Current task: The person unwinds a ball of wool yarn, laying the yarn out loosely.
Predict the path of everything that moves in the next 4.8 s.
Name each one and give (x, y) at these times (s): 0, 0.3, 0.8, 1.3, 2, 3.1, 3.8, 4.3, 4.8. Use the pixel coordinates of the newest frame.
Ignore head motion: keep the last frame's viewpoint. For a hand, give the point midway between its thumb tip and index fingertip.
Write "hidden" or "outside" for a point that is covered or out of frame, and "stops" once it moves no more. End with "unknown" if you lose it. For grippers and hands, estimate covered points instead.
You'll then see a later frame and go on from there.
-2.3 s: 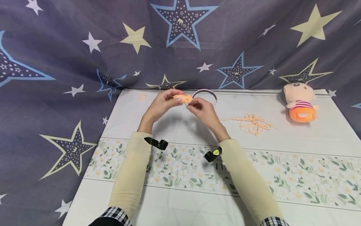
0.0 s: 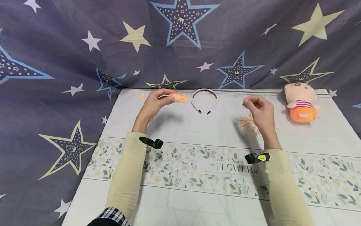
ball of peach-orange yarn: (178, 98) (177, 98) (176, 98) (169, 96) (176, 98) (193, 103) (192, 102) (186, 99) (180, 97)
left hand: (171, 95) (170, 96) (169, 96) (161, 94) (169, 96) (185, 99) (182, 98) (177, 96) (172, 94)
right hand: (241, 100) (251, 102) (265, 108) (281, 110) (274, 119) (195, 104) (196, 106) (211, 103) (232, 102)

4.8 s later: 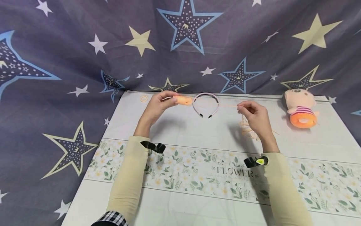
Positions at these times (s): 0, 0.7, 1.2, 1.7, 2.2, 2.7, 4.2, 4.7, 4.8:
ball of peach-orange yarn: (183, 100) (177, 98) (173, 96) (171, 95) (172, 96) (174, 96) (189, 98) stops
left hand: (175, 97) (169, 95) (165, 93) (162, 93) (164, 93) (166, 93) (180, 95) stops
right hand: (234, 106) (266, 113) (281, 118) (289, 123) (285, 125) (283, 128) (194, 107) (189, 110) (192, 109)

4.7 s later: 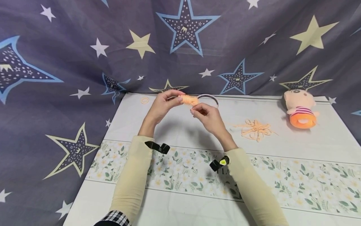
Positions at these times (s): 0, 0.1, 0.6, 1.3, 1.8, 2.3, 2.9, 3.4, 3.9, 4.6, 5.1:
ball of peach-orange yarn: (189, 100) (188, 100) (185, 99) (182, 98) (180, 98) (176, 97) (170, 92) (175, 94) (183, 96) (189, 99) (189, 99)
left hand: (180, 97) (180, 97) (177, 97) (173, 96) (171, 95) (167, 94) (161, 90) (167, 92) (174, 93) (181, 96) (180, 96)
right hand: (188, 111) (191, 110) (209, 104) (235, 105) (252, 109) (270, 114) (289, 123) (275, 126) (244, 109) (195, 109) (197, 108)

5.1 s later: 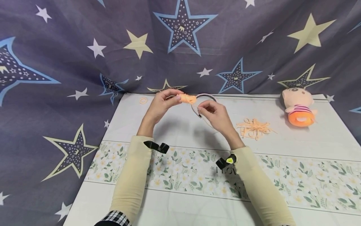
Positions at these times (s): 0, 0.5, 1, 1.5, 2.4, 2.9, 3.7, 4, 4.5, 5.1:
ball of peach-orange yarn: (187, 99) (184, 98) (181, 97) (179, 97) (175, 96) (175, 95) (177, 95) (179, 95) (182, 96) (186, 97)
left hand: (178, 96) (175, 96) (173, 95) (171, 94) (166, 94) (166, 93) (169, 93) (170, 93) (173, 93) (176, 94)
right hand: (195, 108) (214, 101) (230, 102) (243, 101) (282, 106) (287, 114) (267, 121) (255, 112) (213, 106) (185, 108)

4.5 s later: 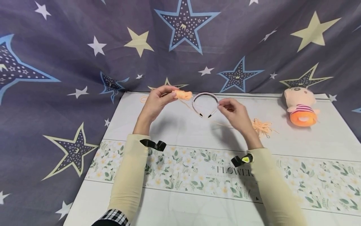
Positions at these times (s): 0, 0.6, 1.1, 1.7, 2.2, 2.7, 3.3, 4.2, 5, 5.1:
ball of peach-orange yarn: (183, 95) (187, 97) (186, 97) (184, 97) (181, 96) (181, 95) (179, 95) stops
right hand: (215, 105) (186, 107) (190, 107) (205, 100) (221, 99) (239, 101) (258, 102) (289, 106) (278, 117) (273, 120)

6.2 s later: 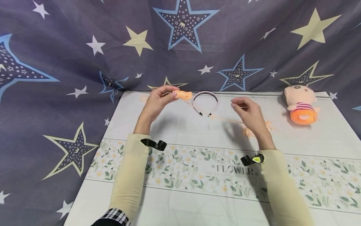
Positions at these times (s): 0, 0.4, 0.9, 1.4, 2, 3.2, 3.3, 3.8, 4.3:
right hand: (228, 102) (201, 103) (190, 108) (190, 110) (205, 101) (230, 102) (233, 102) (248, 104) (265, 105)

